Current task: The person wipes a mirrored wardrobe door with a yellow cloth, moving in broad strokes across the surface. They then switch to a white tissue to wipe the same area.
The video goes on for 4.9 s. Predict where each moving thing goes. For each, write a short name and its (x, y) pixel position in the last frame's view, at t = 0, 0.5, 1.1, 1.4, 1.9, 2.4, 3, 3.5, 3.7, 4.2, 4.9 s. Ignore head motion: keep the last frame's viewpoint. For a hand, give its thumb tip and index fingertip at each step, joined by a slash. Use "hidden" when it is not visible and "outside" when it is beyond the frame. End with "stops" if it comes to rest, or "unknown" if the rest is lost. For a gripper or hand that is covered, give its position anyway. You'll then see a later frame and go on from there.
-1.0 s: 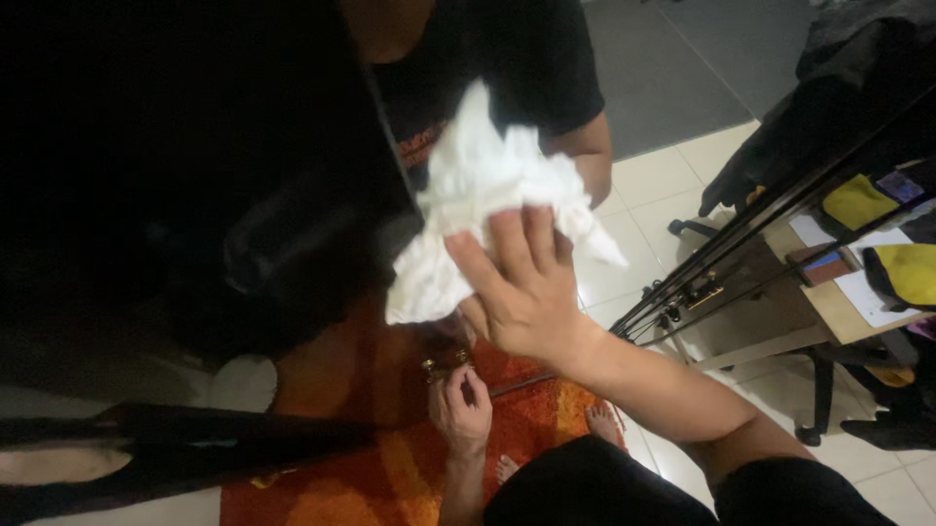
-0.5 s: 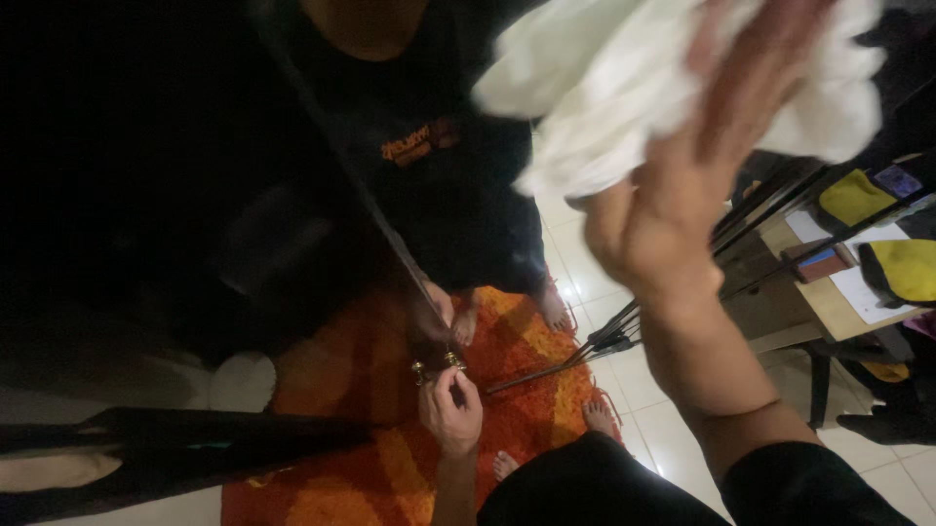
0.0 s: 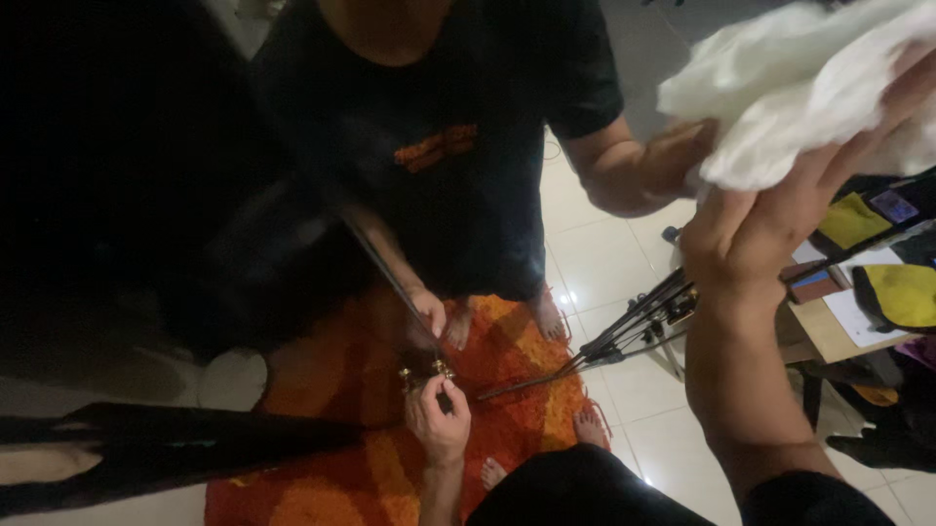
crumpled white tissue: (834, 95) (562, 52) (475, 220) (482, 312) (474, 204) (340, 94) (481, 302) (472, 309) (459, 237) (358, 75) (838, 22)
left hand: (445, 379)/(438, 375) (449, 380)/(444, 375) (448, 385)/(431, 377) (466, 376)/(434, 365) (469, 366)/(451, 353) (467, 372)/(450, 359) (469, 378)/(450, 359) (468, 374)/(449, 356) (464, 368)/(449, 357) (455, 374)/(440, 362) (458, 374)/(443, 362)
right hand: (757, 166)/(851, 97) (582, 76)/outside (419, 301)/(461, 218) (443, 350)/(474, 303) (403, 299)/(472, 194) (314, 185)/outside (430, 354)/(467, 292) (437, 357)/(468, 305) (399, 319)/(459, 236) (369, 174)/outside (832, 52)/outside

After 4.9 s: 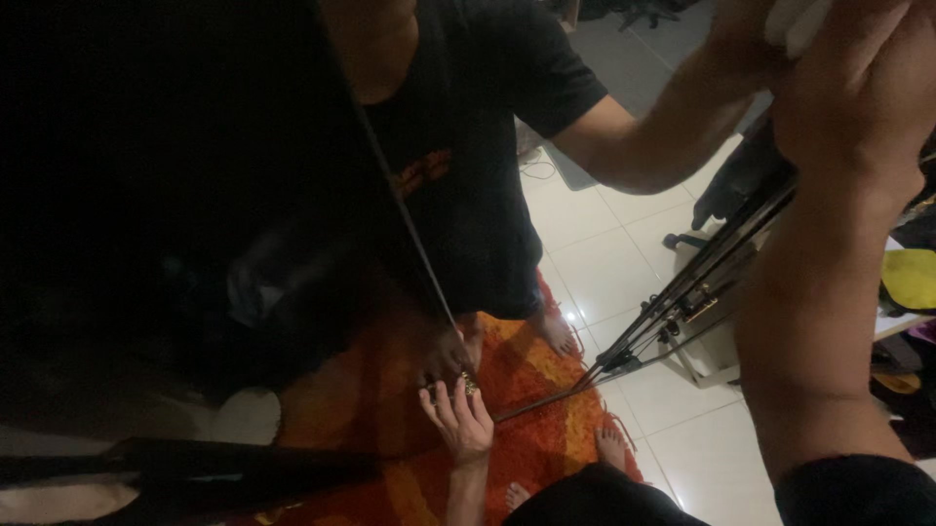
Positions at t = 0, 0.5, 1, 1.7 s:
crumpled white tissue: (799, 22) (794, 161) (672, 281) (710, 25)
right hand: (796, 48)/outside (700, 212)/(728, 154) (635, 293)/(673, 257) (749, 49)/outside

